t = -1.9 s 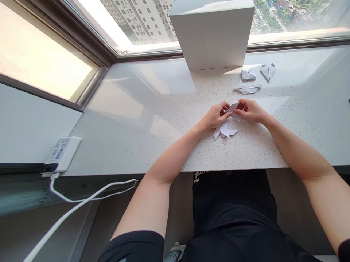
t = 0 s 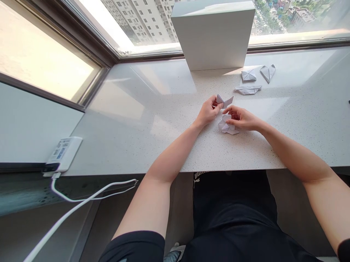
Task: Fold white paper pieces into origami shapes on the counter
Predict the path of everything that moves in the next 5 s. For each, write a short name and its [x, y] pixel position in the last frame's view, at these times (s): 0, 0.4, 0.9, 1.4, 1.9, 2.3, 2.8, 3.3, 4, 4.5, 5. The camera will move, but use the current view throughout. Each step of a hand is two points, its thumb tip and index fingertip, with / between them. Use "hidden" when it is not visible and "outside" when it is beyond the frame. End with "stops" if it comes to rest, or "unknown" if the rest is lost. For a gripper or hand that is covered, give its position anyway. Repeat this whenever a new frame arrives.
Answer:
white origami bird: [225, 101] [225, 102] [224, 102] [226, 103] [230, 106] [229, 108] [229, 108] [227, 103] [227, 103] [227, 104] [228, 108]
white origami bird: [226, 120] [230, 114] [230, 107] [233, 103] hidden hidden hidden hidden hidden hidden hidden
white origami bird: [231, 130] [231, 130] [231, 130] [231, 130] [231, 130] [231, 130] [231, 130] [231, 130] [228, 127] [231, 115] hidden
left hand: [223, 104]/[219, 106] [224, 104]/[220, 105] [225, 104]/[221, 105] [226, 106]/[223, 105] [227, 111]/[227, 110] [227, 110]/[227, 110] [226, 109]/[228, 109] [223, 106]/[224, 106] [223, 107]/[224, 107] [224, 107]/[224, 108] [229, 109]/[225, 112]
right hand: [223, 122]/[224, 116] [226, 110]/[230, 109] [227, 111]/[231, 105] [228, 108]/[233, 108] [229, 110]/[237, 107] [231, 108]/[236, 109] [232, 109]/[235, 110] [230, 126]/[230, 120] [234, 123]/[234, 120] [229, 114]/[228, 114] [232, 106]/[229, 107]

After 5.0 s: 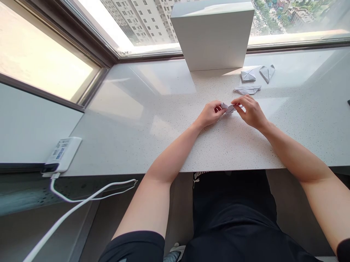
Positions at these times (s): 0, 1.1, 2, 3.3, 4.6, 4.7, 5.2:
white origami bird: [228, 108] [230, 108] [230, 109] [230, 107] [270, 93] [271, 92] [271, 89]
right hand: [231, 106]/[229, 107] [229, 108]/[230, 96] [231, 111]/[234, 110] [230, 106]/[236, 107] [277, 94]/[277, 91] [277, 93]/[278, 90] [278, 90]/[284, 84]

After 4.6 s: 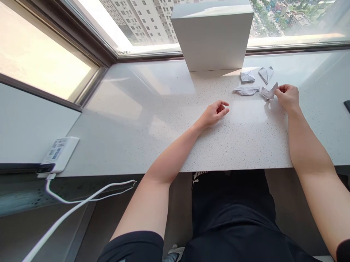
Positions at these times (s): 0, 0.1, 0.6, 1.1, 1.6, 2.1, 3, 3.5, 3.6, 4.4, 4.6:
left hand: [230, 109]/[228, 108] [229, 109]/[228, 108] [229, 110]/[228, 108] [230, 111]/[228, 109] [230, 110]/[228, 109] [228, 107]/[228, 108] [225, 115]/[228, 111] stops
right hand: [275, 95]/[275, 92] [276, 94]/[276, 91] [277, 91]/[282, 85] [276, 92]/[278, 86] [279, 86]/[280, 86] [231, 113]/[227, 110] [228, 118]/[224, 112] stops

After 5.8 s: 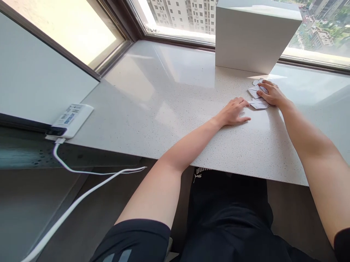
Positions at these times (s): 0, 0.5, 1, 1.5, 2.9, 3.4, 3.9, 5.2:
long origami boat: [258, 105] [255, 126] [263, 142] [263, 142] [263, 142] [263, 141] [264, 136] hidden
pile of white origami pieces: [258, 95] [250, 114] [255, 113] [253, 111] [250, 116] stops
left hand: [248, 119]/[249, 109] [247, 128]/[252, 103] [243, 122]/[249, 106] [247, 108]/[245, 109] [246, 99]/[240, 102] [250, 134]/[254, 109] [246, 113]/[247, 107] [251, 132]/[252, 104]
right hand: [256, 91]/[255, 87] [251, 112]/[244, 104] [254, 123]/[254, 99] [255, 117]/[253, 109] [260, 111]/[261, 102] [263, 140]/[262, 129] [269, 135]/[276, 131] [255, 115]/[256, 104]

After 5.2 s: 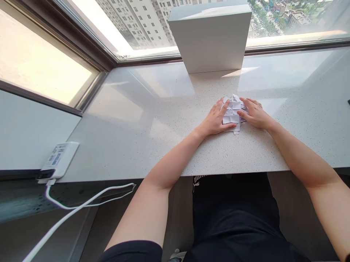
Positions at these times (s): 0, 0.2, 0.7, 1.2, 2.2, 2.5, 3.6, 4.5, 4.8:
pile of white origami pieces: [233, 113] [232, 113] [233, 111] [232, 106] [232, 102] [233, 99] [229, 106] [233, 113] [233, 112]
left hand: [236, 129]/[232, 100] [235, 124]/[229, 97] [235, 115]/[230, 90] [228, 104]/[227, 104] [224, 101]/[222, 96] [213, 93]/[211, 92] [225, 107]/[216, 94] [237, 128]/[233, 104] [234, 123]/[230, 104]
right hand: [235, 111]/[236, 100] [235, 110]/[235, 97] [233, 112]/[234, 102] [238, 104]/[234, 98] [240, 102]/[238, 97] [251, 92]/[250, 81] [235, 109]/[235, 99] [236, 99]/[230, 97] [238, 103]/[233, 97]

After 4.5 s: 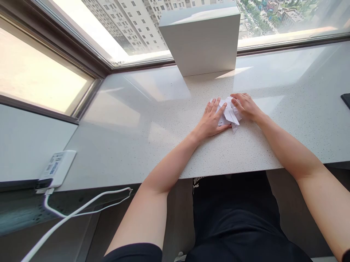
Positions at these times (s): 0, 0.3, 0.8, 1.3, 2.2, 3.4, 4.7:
pile of white origami pieces: [229, 113] [228, 112] [228, 112] [224, 112] [214, 108] [173, 110] [148, 116]
left hand: [233, 128]/[228, 104] [231, 123]/[225, 104] [230, 124]/[223, 102] [233, 134]/[240, 113] [230, 122]/[232, 103] [201, 107]/[196, 103] [220, 120]/[219, 108]
right hand: [230, 99]/[225, 97] [232, 103]/[228, 97] [236, 99]/[232, 95] [238, 99]/[236, 99] [237, 98]/[234, 98] [236, 106]/[231, 99] [227, 120]/[225, 108]

